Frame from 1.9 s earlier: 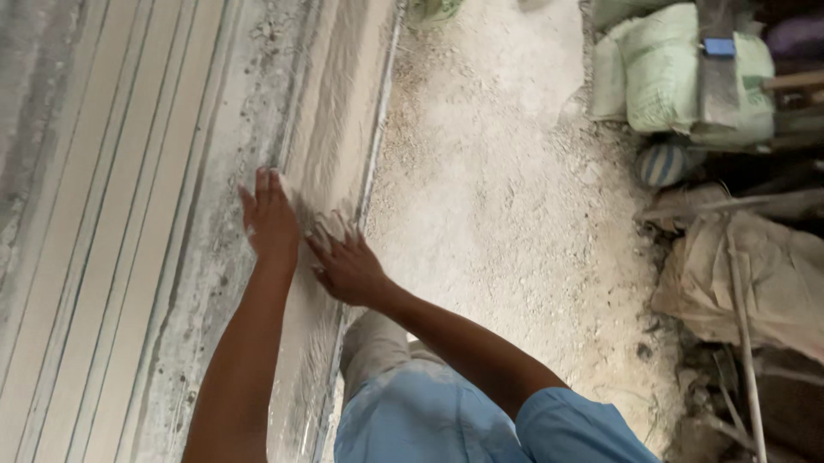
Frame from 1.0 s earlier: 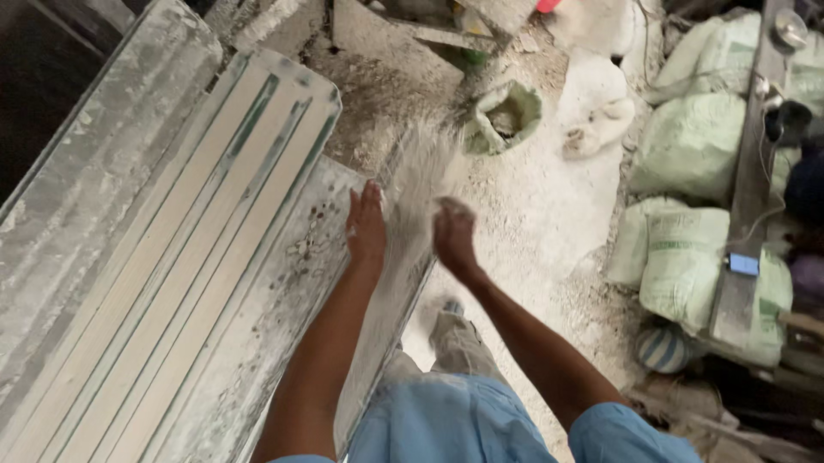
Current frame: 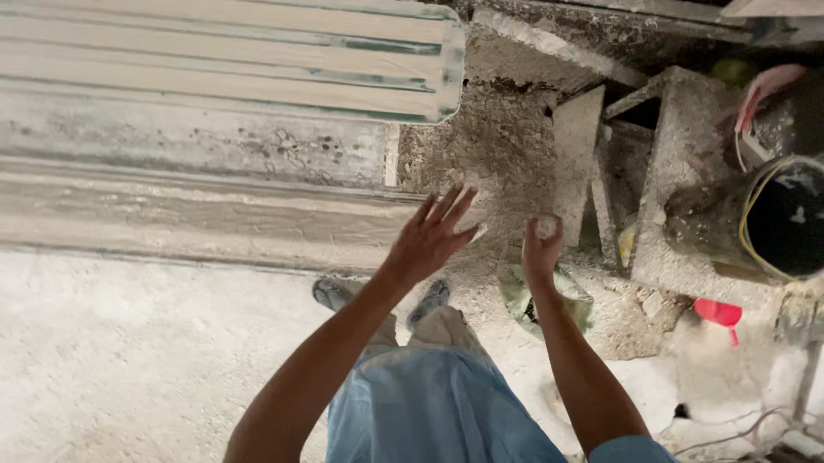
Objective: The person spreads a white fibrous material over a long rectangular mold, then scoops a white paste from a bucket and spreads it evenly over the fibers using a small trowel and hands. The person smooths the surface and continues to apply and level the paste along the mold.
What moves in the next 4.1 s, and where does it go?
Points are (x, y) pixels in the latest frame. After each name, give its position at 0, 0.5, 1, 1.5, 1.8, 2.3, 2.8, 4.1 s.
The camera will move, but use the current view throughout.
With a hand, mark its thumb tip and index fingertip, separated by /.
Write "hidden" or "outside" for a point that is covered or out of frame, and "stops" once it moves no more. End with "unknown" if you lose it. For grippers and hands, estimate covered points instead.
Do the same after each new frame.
tuft of white fiber strands: (502, 231) (484, 209) (465, 217) (480, 233) (486, 241) (438, 239) (451, 230) (482, 241)
left hand: (452, 231)/(482, 225) (401, 188)/(431, 166) (475, 242)/(461, 213) (466, 244)/(468, 232) (458, 244)/(464, 233) (424, 236)/(423, 230) (442, 259)/(433, 246) (472, 270)/(471, 247)
right hand: (530, 215)/(528, 210) (511, 170)/(515, 161) (466, 193)/(467, 190) (484, 231)/(475, 231) (514, 233)/(514, 227) (447, 247)/(442, 227) (451, 238)/(445, 221) (488, 235)/(481, 232)

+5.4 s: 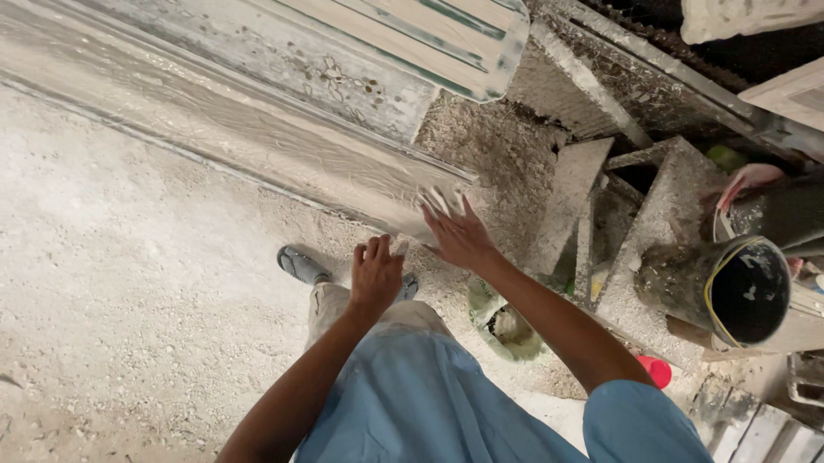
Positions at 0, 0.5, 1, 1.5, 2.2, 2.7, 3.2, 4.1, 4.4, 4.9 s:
tuft of white fiber strands: (431, 208) (443, 206) (476, 208) hidden hidden hidden hidden hidden hidden hidden
left hand: (398, 263)/(398, 261) (404, 258)/(404, 248) (385, 252)/(379, 244) (243, 211)/(228, 195) (37, 133)/(26, 122) outside outside outside outside outside
right hand: (425, 249)/(426, 203) (435, 203)/(435, 175) (386, 232)/(373, 188) (235, 180)/(204, 145) (24, 108)/outside outside outside outside outside outside

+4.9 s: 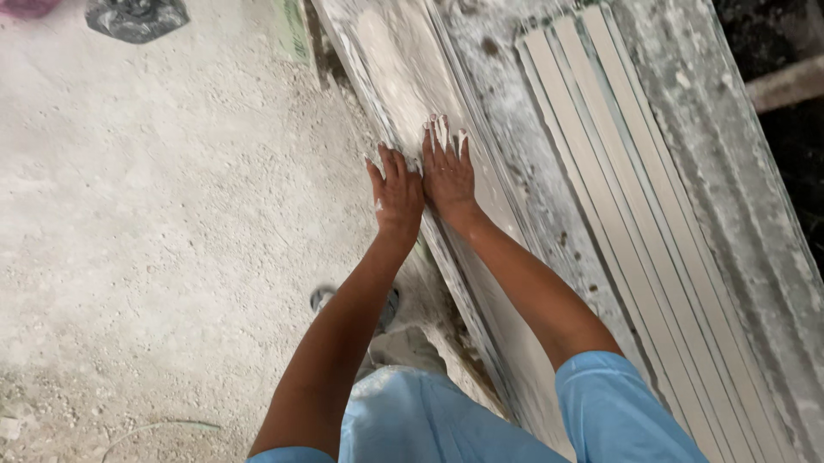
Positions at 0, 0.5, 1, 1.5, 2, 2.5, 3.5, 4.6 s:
left hand: (411, 193)/(402, 178) (376, 123)/(367, 99) (342, 42)/(341, 34) (318, 104)/(327, 86) (356, 226)/(366, 206) (430, 437)/(444, 427) outside outside
right hand: (423, 167)/(431, 125) (383, 110)/(389, 67) (390, 79)/(425, 72) (426, 148)/(460, 144) (508, 281)/(539, 272) (576, 430)/(605, 419) outside outside

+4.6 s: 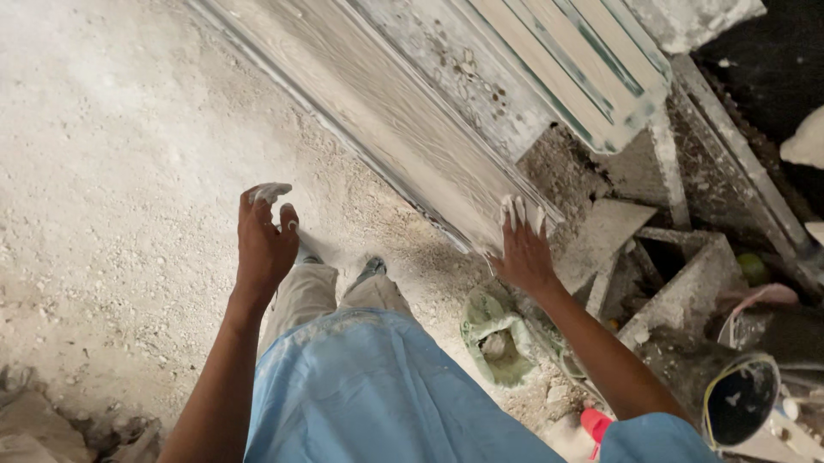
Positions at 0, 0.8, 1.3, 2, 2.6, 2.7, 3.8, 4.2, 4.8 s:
left hand: (286, 209)/(286, 187) (115, 163)/(93, 139) outside outside outside outside outside outside outside
right hand: (485, 250)/(506, 204) (194, 27)/outside outside outside outside outside outside outside outside

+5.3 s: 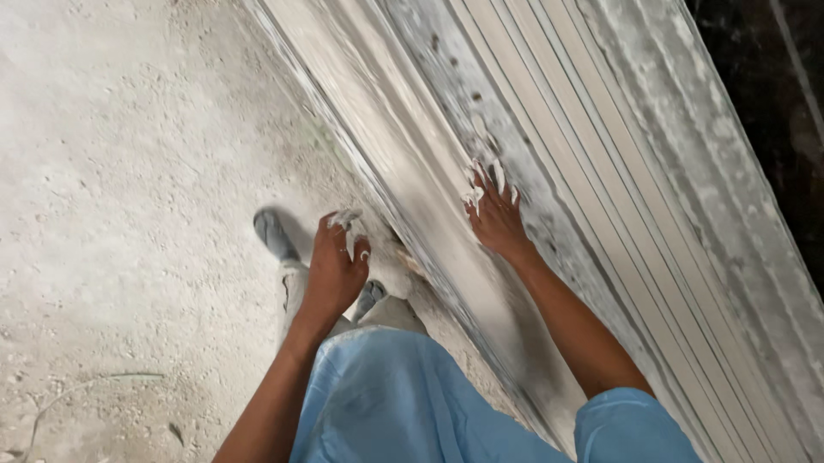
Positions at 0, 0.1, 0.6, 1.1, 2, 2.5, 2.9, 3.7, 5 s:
left hand: (363, 242)/(356, 211) (400, 292)/(397, 262) (530, 455)/(529, 435) outside outside outside outside outside (100, 329)/(68, 297)
right hand: (469, 209)/(477, 175) (491, 245)/(498, 212) (593, 357)/(597, 329) outside/(680, 451) outside outside outside outside/(592, 449) (235, 139)/(263, 93)

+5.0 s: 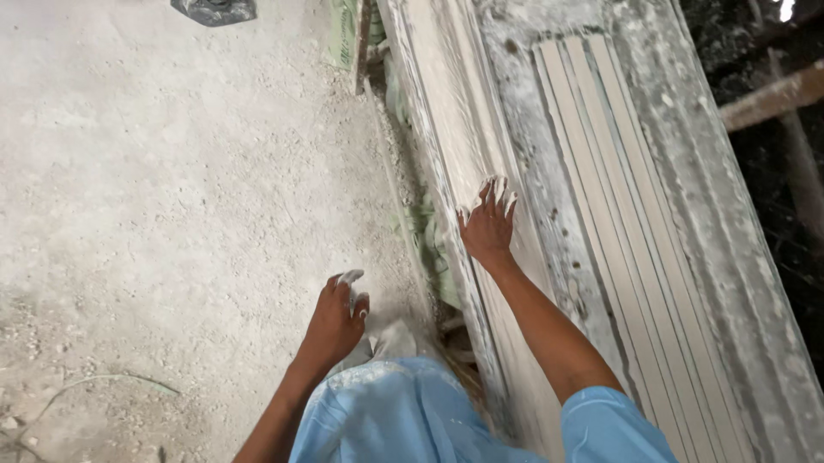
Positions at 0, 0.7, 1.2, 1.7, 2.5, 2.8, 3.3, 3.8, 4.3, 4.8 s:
left hand: (365, 300)/(359, 272) (291, 104)/(283, 81) (314, 76)/(312, 60) (342, 63)/(350, 58) (429, 165)/(437, 166) (450, 228)/(459, 223) (493, 305)/(509, 298) (584, 339)/(581, 325) (632, 421)/(632, 399) outside
right hand: (459, 211)/(488, 188) (387, 33)/(408, 13) (471, 43)/(469, 59) (497, 91)/(485, 93) (468, 306)/(475, 305) (475, 365)/(488, 359) (515, 409)/(523, 413) outside outside outside

